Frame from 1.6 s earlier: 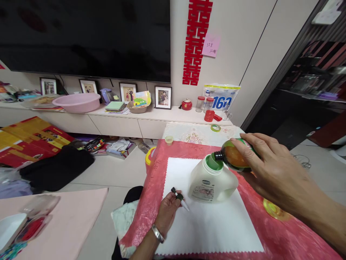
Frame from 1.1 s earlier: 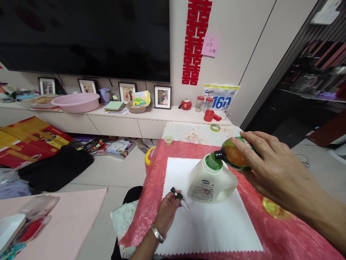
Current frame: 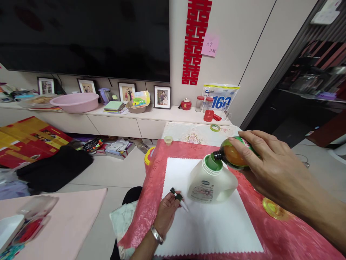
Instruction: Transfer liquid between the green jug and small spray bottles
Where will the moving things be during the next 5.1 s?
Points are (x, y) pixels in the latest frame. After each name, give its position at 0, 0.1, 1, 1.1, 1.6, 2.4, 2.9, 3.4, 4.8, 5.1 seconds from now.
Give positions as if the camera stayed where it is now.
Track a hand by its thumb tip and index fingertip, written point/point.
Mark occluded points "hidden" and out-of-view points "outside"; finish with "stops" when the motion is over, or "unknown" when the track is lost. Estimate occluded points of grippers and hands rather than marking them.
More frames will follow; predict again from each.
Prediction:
dark green dispenser bottle: (234, 152) (234, 152) (234, 151) (234, 150) (233, 149) (234, 149) (234, 148) (232, 148) (233, 144) (231, 144)
right hand: (246, 158)/(232, 141) (246, 157)/(232, 141) (248, 154)/(233, 142) (247, 154)/(232, 142) (247, 152)/(231, 143) (247, 152)/(232, 142) (247, 152)/(232, 142) (248, 153)/(230, 143) (244, 151)/(225, 145) (244, 151)/(225, 145)

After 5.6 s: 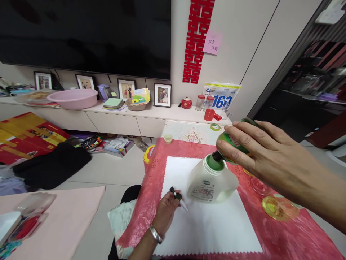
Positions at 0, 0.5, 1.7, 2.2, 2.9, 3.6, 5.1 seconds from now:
dark green dispenser bottle: (234, 142) (233, 141) (231, 140) (230, 138) (252, 165) (214, 230) (205, 228)
black pump head with tube: (177, 195) (178, 195) (177, 195) (177, 195) (177, 195) (166, 187) (186, 203)
left hand: (179, 199)/(179, 191) (179, 199)/(178, 191) (179, 199)/(178, 191) (179, 199)/(178, 191) (180, 198)/(178, 191) (168, 192)/(167, 182) (191, 214)/(189, 198)
right hand: (249, 149)/(228, 144) (250, 149)/(225, 144) (245, 151)/(220, 144) (241, 152)/(214, 147) (256, 178)/(250, 151) (215, 243)/(217, 208) (201, 238)/(207, 204)

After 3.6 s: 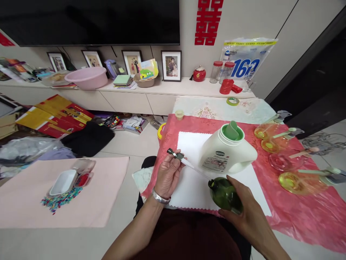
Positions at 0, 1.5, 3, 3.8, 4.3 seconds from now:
dark green dispenser bottle: (224, 194) (215, 191) (212, 192) (209, 192) (206, 193)
black pump head with tube: (178, 155) (197, 170) (199, 167) (194, 168) (195, 170)
left hand: (180, 159)/(179, 152) (203, 179)/(201, 166) (204, 177)/(202, 166) (205, 177)/(199, 166) (203, 179)/(201, 167)
right hand: (224, 203)/(229, 177) (212, 198)/(219, 173) (214, 200)/(216, 174) (213, 201)/(213, 174) (219, 204)/(208, 175)

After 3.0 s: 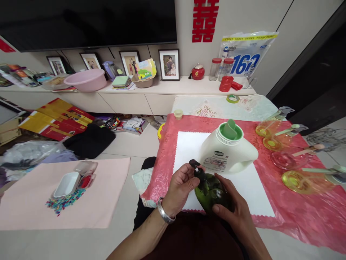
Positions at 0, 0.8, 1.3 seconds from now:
dark green dispenser bottle: (212, 194) (208, 194) (205, 195)
right hand: (213, 202)/(216, 175) (212, 203)/(212, 175) (219, 206)/(208, 176)

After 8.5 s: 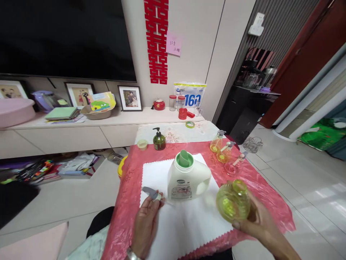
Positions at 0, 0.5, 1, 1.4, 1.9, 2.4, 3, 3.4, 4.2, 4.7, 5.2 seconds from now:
yellow ribbed spray bottle: (233, 201) (226, 164) (215, 154) (212, 152) (211, 151) (209, 150) (208, 148) (208, 148) stops
right hand: (233, 218)/(230, 184) (221, 174)/(225, 148) (217, 162)/(214, 141) (215, 160)/(213, 139) (218, 156)/(211, 138) (220, 155)/(210, 137) (221, 152)/(208, 135) (222, 152)/(209, 135) (223, 150)/(209, 134) stops

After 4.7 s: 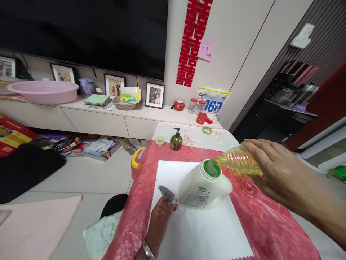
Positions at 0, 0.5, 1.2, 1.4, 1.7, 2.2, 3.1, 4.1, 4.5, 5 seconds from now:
right hand: (257, 168)/(244, 146) (259, 168)/(244, 146) (260, 166)/(244, 145) (261, 167)/(245, 145) (260, 166)/(245, 145) (260, 164)/(245, 144) (258, 161)/(246, 142) (256, 158)/(245, 140) stops

